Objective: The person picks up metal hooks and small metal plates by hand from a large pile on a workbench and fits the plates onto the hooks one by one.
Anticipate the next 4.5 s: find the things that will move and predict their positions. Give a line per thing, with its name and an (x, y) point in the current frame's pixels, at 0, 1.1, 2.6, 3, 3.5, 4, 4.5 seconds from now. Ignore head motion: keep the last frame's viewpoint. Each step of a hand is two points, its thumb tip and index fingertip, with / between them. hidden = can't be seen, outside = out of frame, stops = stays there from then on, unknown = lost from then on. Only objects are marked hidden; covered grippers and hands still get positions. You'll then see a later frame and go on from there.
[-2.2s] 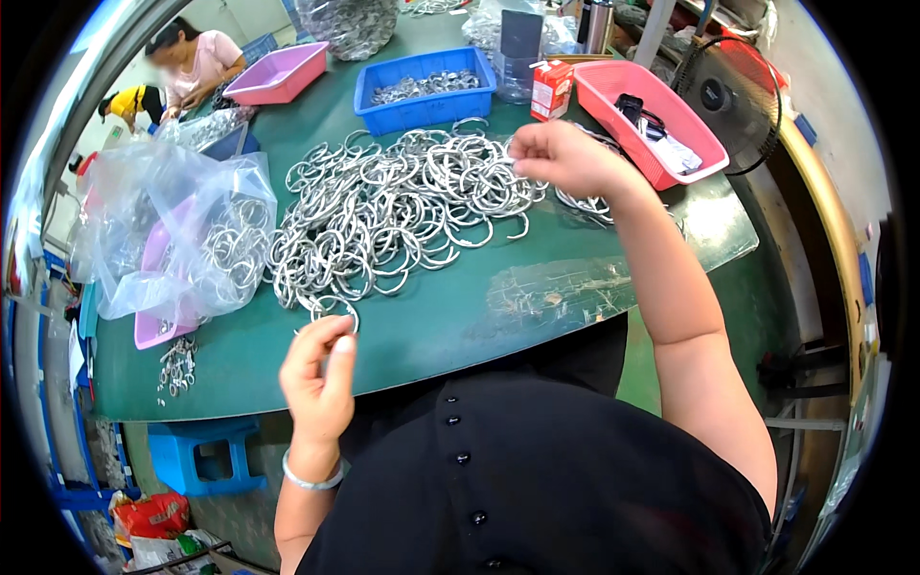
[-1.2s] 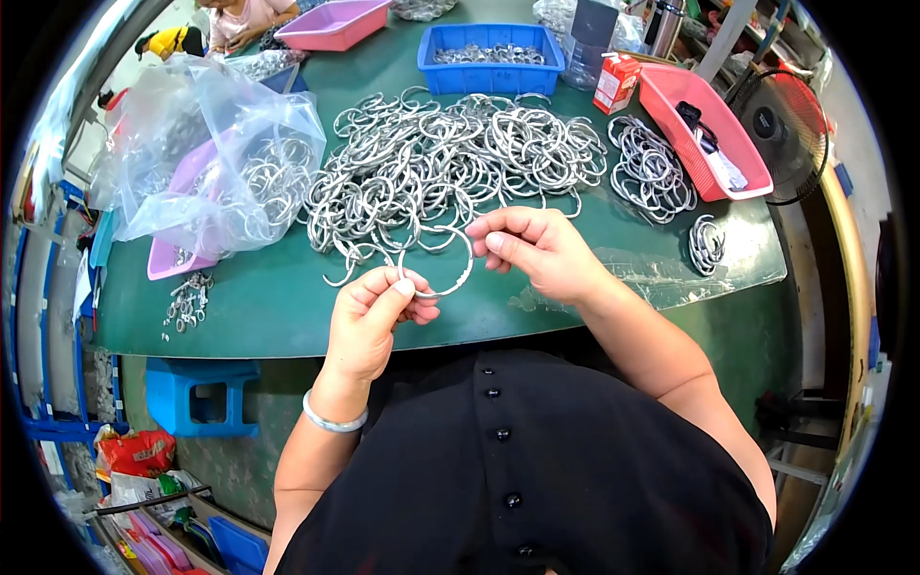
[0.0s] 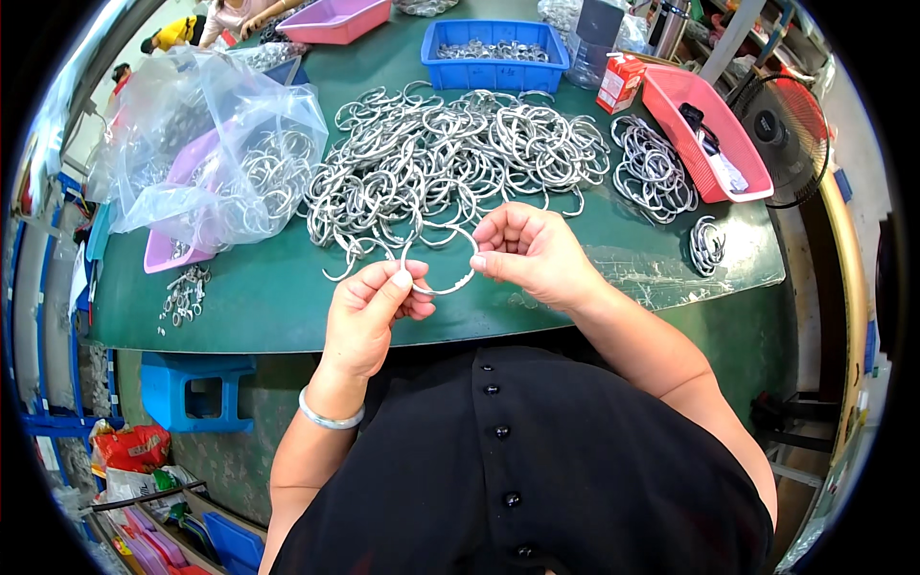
curved silver metal hook: (438, 260) (454, 270) (434, 263) (319, 235) hidden hidden hidden
left hand: (402, 273)/(422, 269) (422, 297)/(422, 277) (404, 289)/(416, 283) (291, 269)/(304, 261) (135, 170)/(125, 159) (200, 238)/(190, 205) (266, 277)/(256, 239)
right hand: (478, 262)/(477, 240) (496, 256)/(491, 247) (473, 251)/(472, 252) (554, 185)/(553, 181) (587, 125)/(578, 106) (598, 127)/(585, 107) (580, 123)/(574, 105)

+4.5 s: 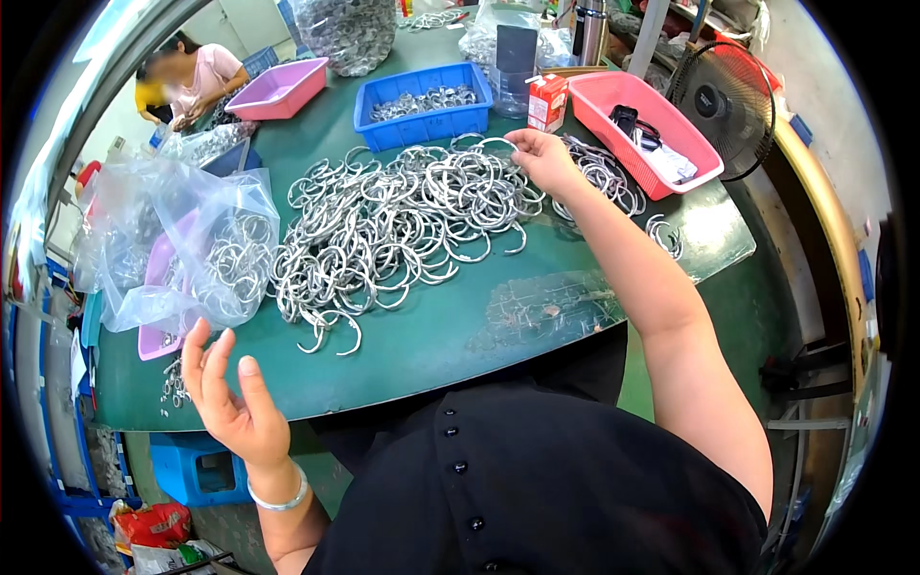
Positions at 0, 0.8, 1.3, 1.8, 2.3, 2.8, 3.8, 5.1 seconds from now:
curved silver metal hook: (496, 148) (489, 144) (401, 325) (395, 328) (416, 337) (415, 334) (388, 349) (402, 323)
left hand: (240, 363)/(226, 333) (308, 364)/(303, 340) (370, 340)/(391, 328) (362, 348)/(377, 327) (394, 362)/(396, 349) (395, 367)/(391, 353) (374, 353)/(381, 328) (377, 347)/(388, 326)
right hand: (511, 156)/(503, 139) (513, 157)/(509, 140) (448, 327)/(434, 324) (443, 321)/(428, 300) (442, 315)/(427, 293) (445, 313)/(437, 306) (423, 357)/(411, 346) (423, 293)/(411, 285)

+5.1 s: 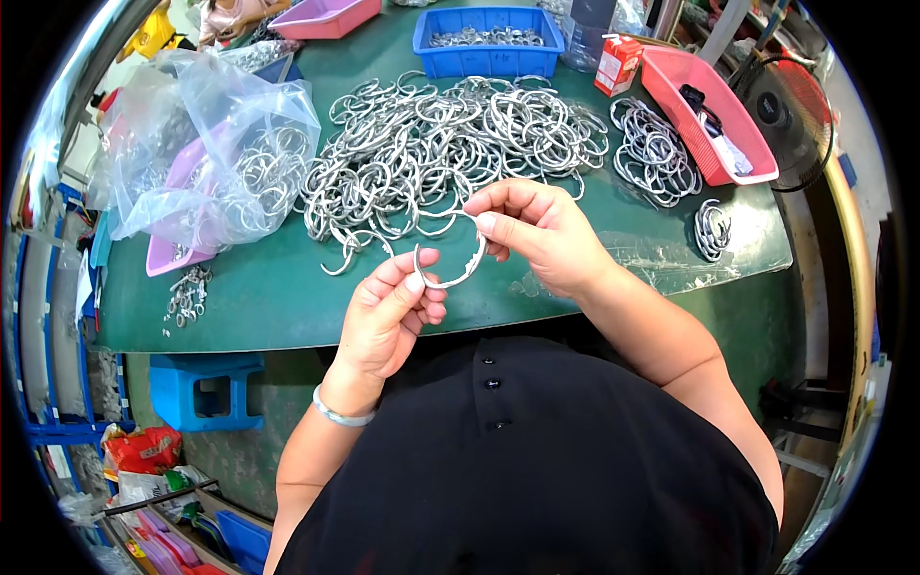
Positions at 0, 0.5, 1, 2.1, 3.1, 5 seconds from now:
left hand: (416, 275)/(431, 254) (404, 266)/(421, 247) (400, 264)/(419, 249) (404, 271)/(417, 250) (416, 289)/(418, 260) (198, 243)/(195, 220)
right hand: (481, 221)/(467, 211) (490, 225)/(471, 217) (487, 232)/(474, 219) (488, 238)/(474, 227) (488, 258)/(478, 246) (600, 128)/(596, 123)

